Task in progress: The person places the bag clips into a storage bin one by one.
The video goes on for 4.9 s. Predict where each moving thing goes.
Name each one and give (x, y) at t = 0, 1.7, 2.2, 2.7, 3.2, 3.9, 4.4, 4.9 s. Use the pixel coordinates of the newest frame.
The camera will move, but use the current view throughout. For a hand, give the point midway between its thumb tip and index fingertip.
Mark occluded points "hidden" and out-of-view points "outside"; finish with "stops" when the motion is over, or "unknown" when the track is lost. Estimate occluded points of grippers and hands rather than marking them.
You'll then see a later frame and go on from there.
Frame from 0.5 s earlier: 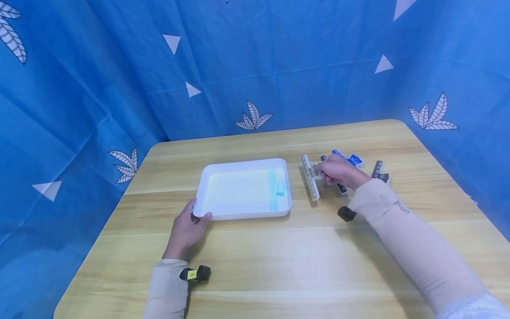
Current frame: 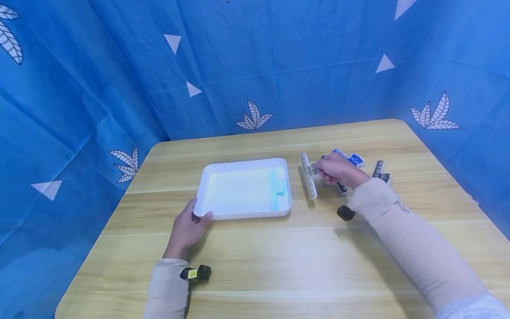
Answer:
translucent gray bag clip: (309, 175) (305, 173) (303, 173) (301, 173) (297, 174) (295, 174) (292, 175) (290, 175)
right hand: (314, 171) (307, 168) (305, 167) (303, 168) (301, 168) (298, 169) (294, 169) (292, 169)

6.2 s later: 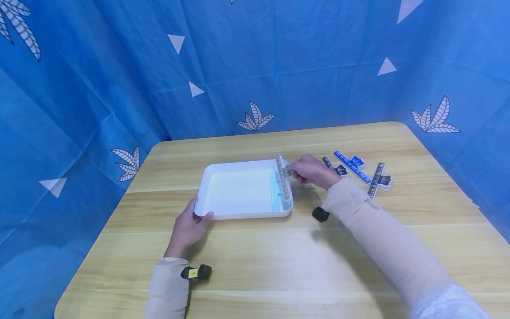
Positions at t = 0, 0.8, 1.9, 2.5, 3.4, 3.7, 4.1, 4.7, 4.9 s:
translucent gray bag clip: (284, 176) (280, 179) (275, 181) (272, 182) (269, 183) stops
right hand: (286, 172) (281, 174) (277, 177) (275, 178) (270, 179) (269, 180) stops

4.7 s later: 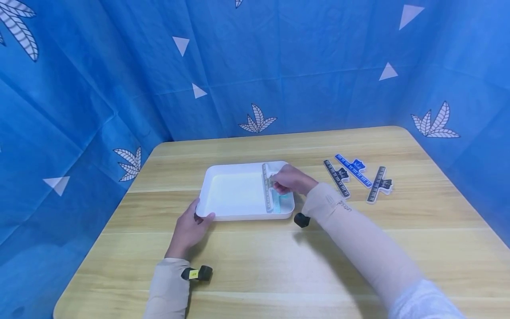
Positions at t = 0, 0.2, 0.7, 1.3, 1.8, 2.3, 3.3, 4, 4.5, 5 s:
right hand: (268, 184) (268, 184) (268, 185) (271, 182) (272, 182) (270, 187) (270, 187) (271, 184) (290, 178) (312, 175)

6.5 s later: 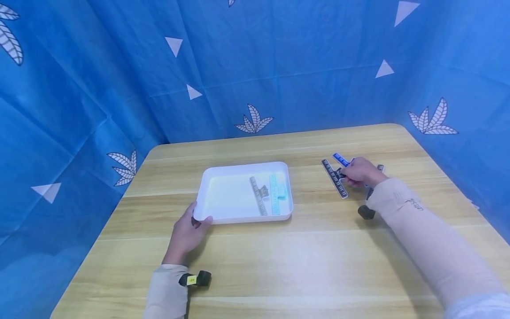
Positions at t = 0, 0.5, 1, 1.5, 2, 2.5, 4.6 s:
black bag clip: (335, 177) (336, 179) (336, 178) (336, 178) (335, 177) (334, 176) (325, 173)
right hand: (340, 176) (340, 177) (340, 176) (341, 177) (340, 175) (338, 173) (328, 171)

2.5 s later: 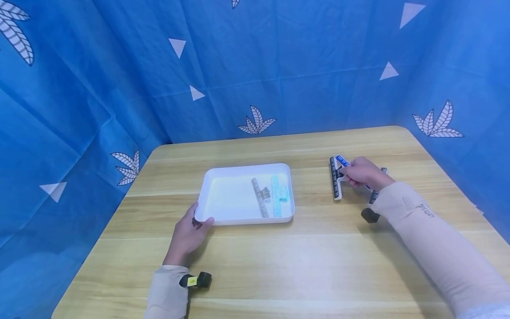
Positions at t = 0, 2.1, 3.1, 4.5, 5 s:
black bag clip: (336, 178) (327, 175) (321, 175) (314, 174) (310, 174)
right hand: (340, 176) (330, 173) (326, 173) (316, 171) (314, 171)

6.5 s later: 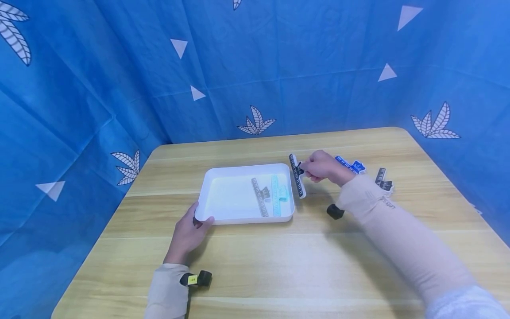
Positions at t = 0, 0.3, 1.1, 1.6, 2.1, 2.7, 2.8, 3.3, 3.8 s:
black bag clip: (297, 175) (296, 176) (289, 178) (286, 180) (283, 181) (278, 183) (277, 184) (273, 185) (270, 187)
right hand: (301, 171) (298, 172) (292, 173) (288, 175) (287, 176) (281, 179) (280, 180) (277, 182) (274, 183)

